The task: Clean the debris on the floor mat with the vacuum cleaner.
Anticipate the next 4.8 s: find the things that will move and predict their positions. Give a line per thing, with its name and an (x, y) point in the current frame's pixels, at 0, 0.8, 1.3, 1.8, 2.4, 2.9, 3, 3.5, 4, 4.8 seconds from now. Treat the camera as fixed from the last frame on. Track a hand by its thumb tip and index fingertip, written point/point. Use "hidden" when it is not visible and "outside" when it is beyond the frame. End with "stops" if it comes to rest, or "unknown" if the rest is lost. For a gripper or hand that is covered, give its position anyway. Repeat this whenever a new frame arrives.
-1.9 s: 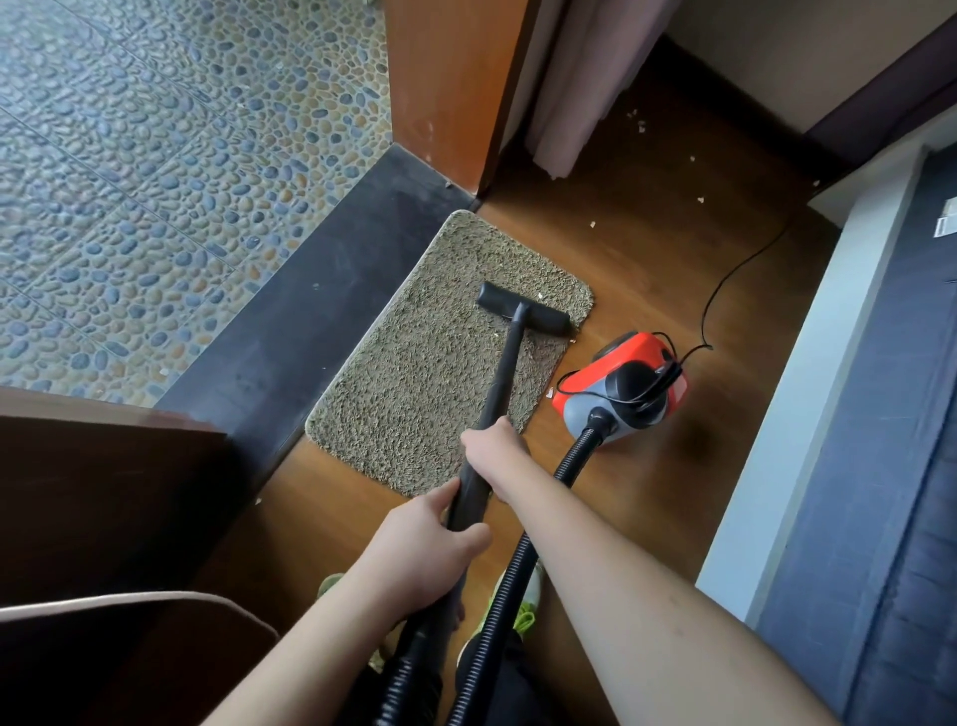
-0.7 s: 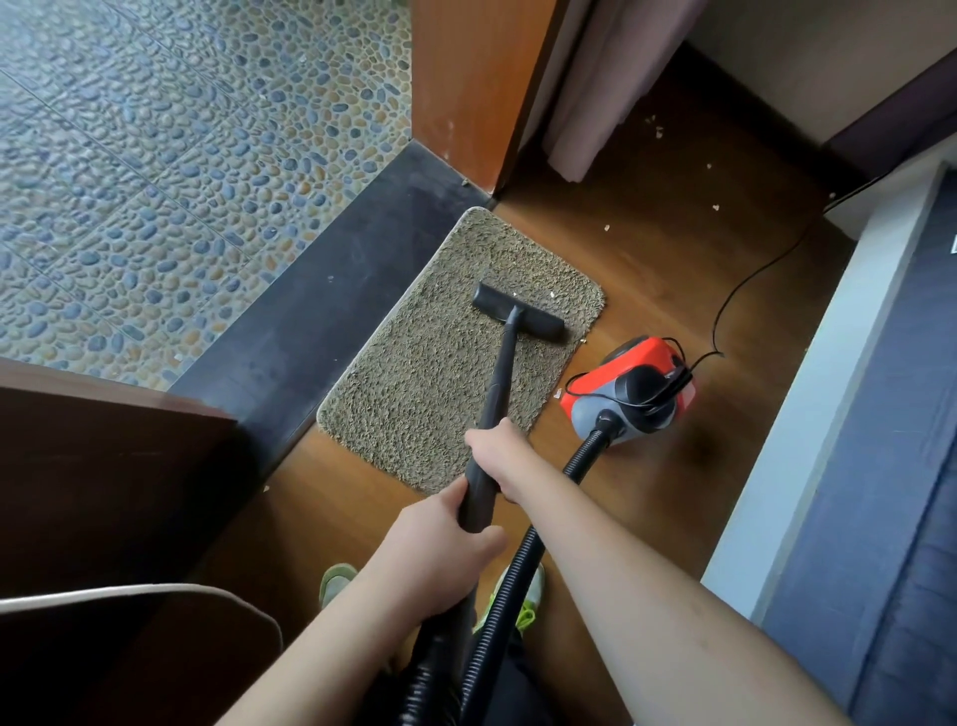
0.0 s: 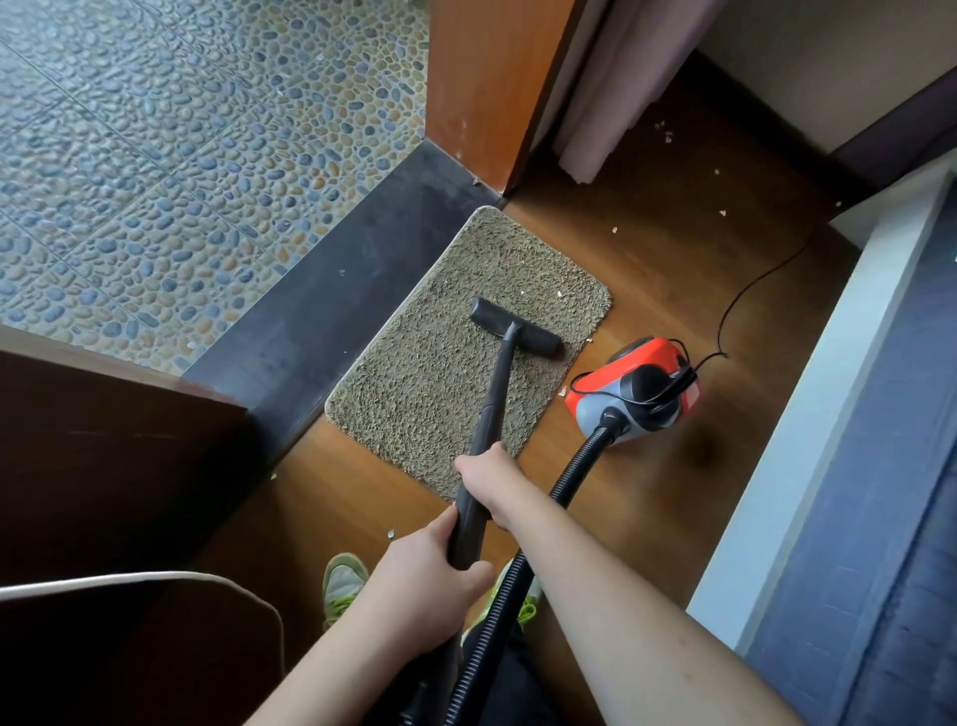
black vacuum wand with floor nozzle: (487, 430) (542, 360) (559, 338) (572, 334) (524, 384) (519, 362) (520, 356) (519, 361) (498, 402) (482, 424)
left hand: (485, 558)/(483, 511) (543, 452)/(536, 426) (572, 423)/(560, 402) (585, 412)/(573, 395) (526, 496)/(522, 457) (524, 466)/(518, 436) (525, 454)/(515, 429) (525, 460)/(505, 422) (491, 519)/(474, 458) (464, 555)/(451, 484)
right hand: (460, 460)/(491, 449) (510, 387)/(526, 386) (530, 366)/(537, 369) (539, 358)/(543, 363) (494, 413)/(518, 408) (491, 394)/(512, 389) (491, 389)/(512, 384) (493, 387)/(519, 387) (470, 434)/(502, 424) (457, 459)/(486, 449)

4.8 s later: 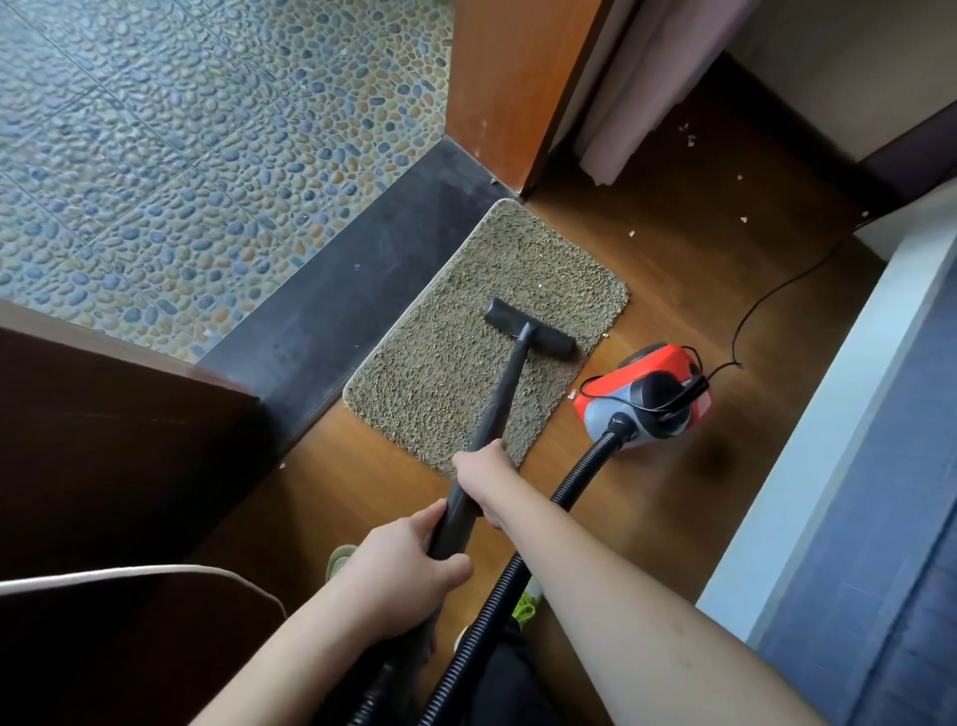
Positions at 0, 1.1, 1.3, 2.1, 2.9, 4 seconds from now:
black vacuum wand with floor nozzle: (489, 425) (534, 355) (528, 363) (508, 398) (553, 340) (558, 349)
left hand: (465, 556)/(456, 484) (538, 462)/(517, 440) (527, 475)/(507, 440) (504, 526)/(487, 477) (579, 433)/(557, 423) (593, 440)/(569, 436)
right hand: (463, 459)/(492, 450) (504, 380)/(520, 384) (498, 387)/(517, 391) (483, 421)/(500, 422) (528, 367)/(530, 376) (529, 375)/(536, 391)

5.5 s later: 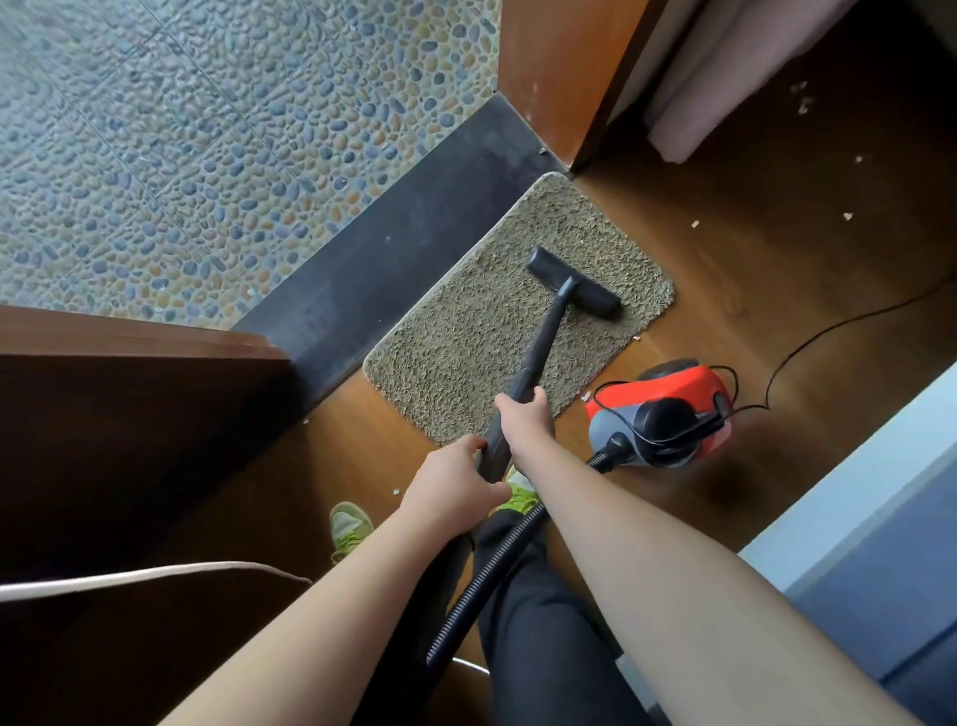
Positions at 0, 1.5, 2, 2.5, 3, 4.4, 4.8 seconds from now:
black vacuum wand with floor nozzle: (525, 379) (508, 415) (541, 355) (528, 378) (511, 402) (513, 390) (524, 381)
left hand: (505, 486)/(491, 440) (476, 538)/(467, 479) (527, 446)/(511, 401) (510, 476)/(497, 427) (490, 505)/(479, 453) (491, 496)/(483, 447) (497, 482)/(488, 431)
right hand: (501, 397)/(539, 385) (476, 444)/(514, 423) (514, 374)/(546, 359) (507, 397)/(540, 379) (492, 423)/(527, 404) (493, 414)/(529, 395) (503, 404)/(539, 385)

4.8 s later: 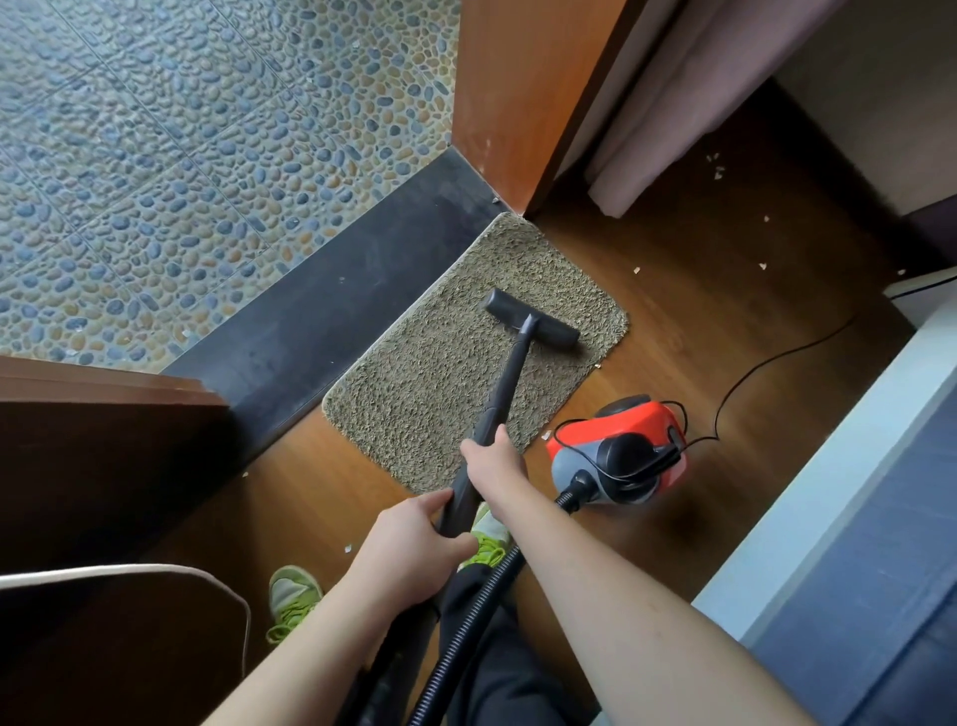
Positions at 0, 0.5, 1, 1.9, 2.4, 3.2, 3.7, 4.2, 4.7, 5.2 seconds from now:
black vacuum wand with floor nozzle: (493, 418) (506, 399) (468, 470) (480, 416) (478, 411) (451, 448) (526, 398) (503, 457) (442, 504) (430, 553)
left hand: (473, 527)/(459, 472) (495, 502)/(483, 474) (442, 594)/(439, 567) (448, 518)/(440, 464) (448, 510)/(444, 473) (411, 569)/(409, 508) (501, 472)/(491, 430) (459, 561)/(456, 502) (387, 626)/(391, 558) (373, 695)/(383, 613)
right hand: (472, 443)/(506, 422) (474, 428)/(506, 411) (442, 495)/(480, 470) (457, 439)/(495, 421) (454, 431)/(493, 416) (431, 471)/(472, 450) (498, 407)/(522, 402) (476, 473)/(511, 459) (422, 522)/(463, 499) (403, 565)/(449, 540)

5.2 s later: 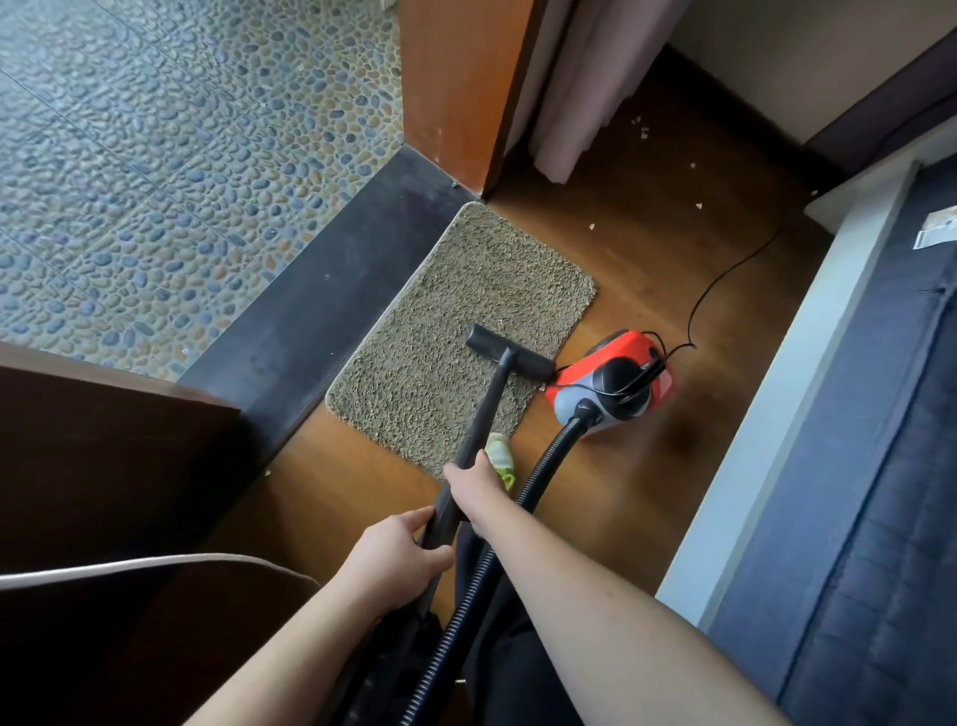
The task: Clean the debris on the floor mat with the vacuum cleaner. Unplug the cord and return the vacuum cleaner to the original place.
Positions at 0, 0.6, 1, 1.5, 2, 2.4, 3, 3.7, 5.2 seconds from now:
black vacuum wand with floor nozzle: (471, 443) (513, 362) (577, 357) (611, 329) (571, 300) (581, 294) (557, 299) (550, 303) (563, 325)
red and grey vacuum canister: (610, 380) (610, 380) (610, 380) (610, 380) (610, 380) (610, 380) (610, 380) (613, 379) (639, 372)
black power cord: (695, 307) (695, 307) (695, 307) (695, 307) (695, 307) (695, 307) (695, 307) (691, 331) (705, 295)
left hand: (452, 542)/(442, 492) (523, 427)/(501, 399) (588, 408)/(572, 387) (640, 376)/(612, 367) (592, 363)/(555, 345) (611, 341)/(577, 334) (592, 331)/(559, 305) (591, 331)/(559, 305) (583, 365)/(559, 349)
right hand: (448, 464)/(482, 446) (493, 378)/(513, 370) (563, 361)/(566, 340) (665, 356)/(658, 332) (668, 329)/(664, 311) (666, 323)/(657, 306) (647, 352)/(654, 344) (643, 362)/(652, 355) (587, 342)/(572, 318)

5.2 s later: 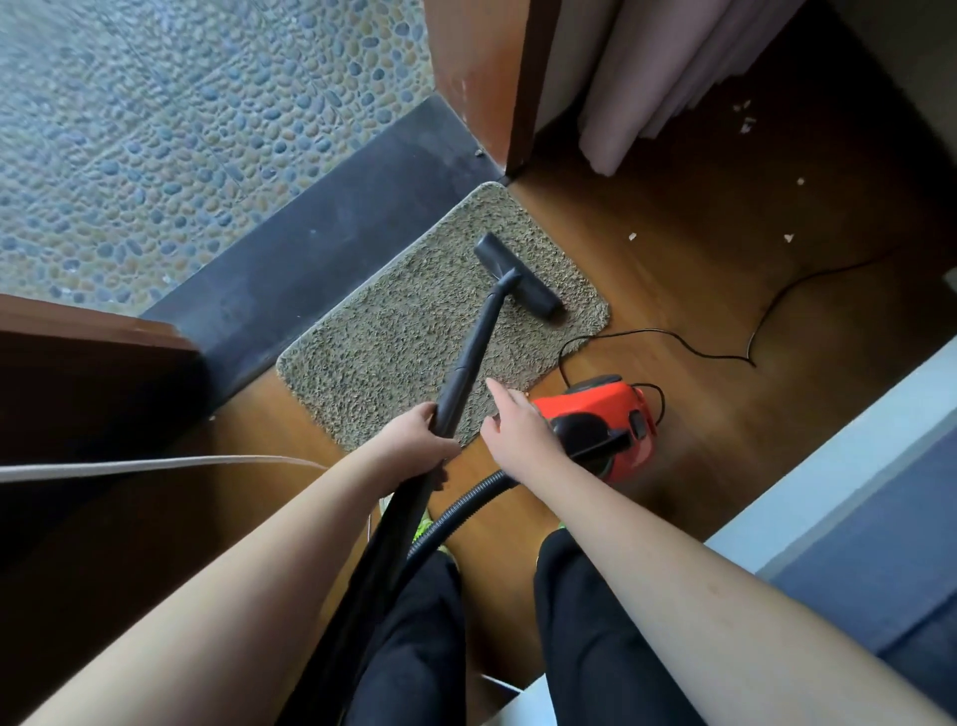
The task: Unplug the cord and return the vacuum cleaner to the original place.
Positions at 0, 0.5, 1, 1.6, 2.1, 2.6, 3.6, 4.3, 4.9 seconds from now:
black vacuum wand with floor nozzle: (456, 389) (449, 400) (484, 457) (718, 523) (800, 318) (856, 270) outside outside outside
left hand: (454, 450)/(448, 414) (431, 514)/(425, 498) (477, 645)/(500, 635) outside/(707, 636) (935, 283)/(836, 209) outside/(915, 200) outside outside outside
right hand: (490, 414)/(491, 375) (466, 451)/(435, 388) (465, 508)/(434, 461) (661, 484)/(644, 445) (707, 367)/(709, 307) (752, 319)/(730, 231) outside outside outside

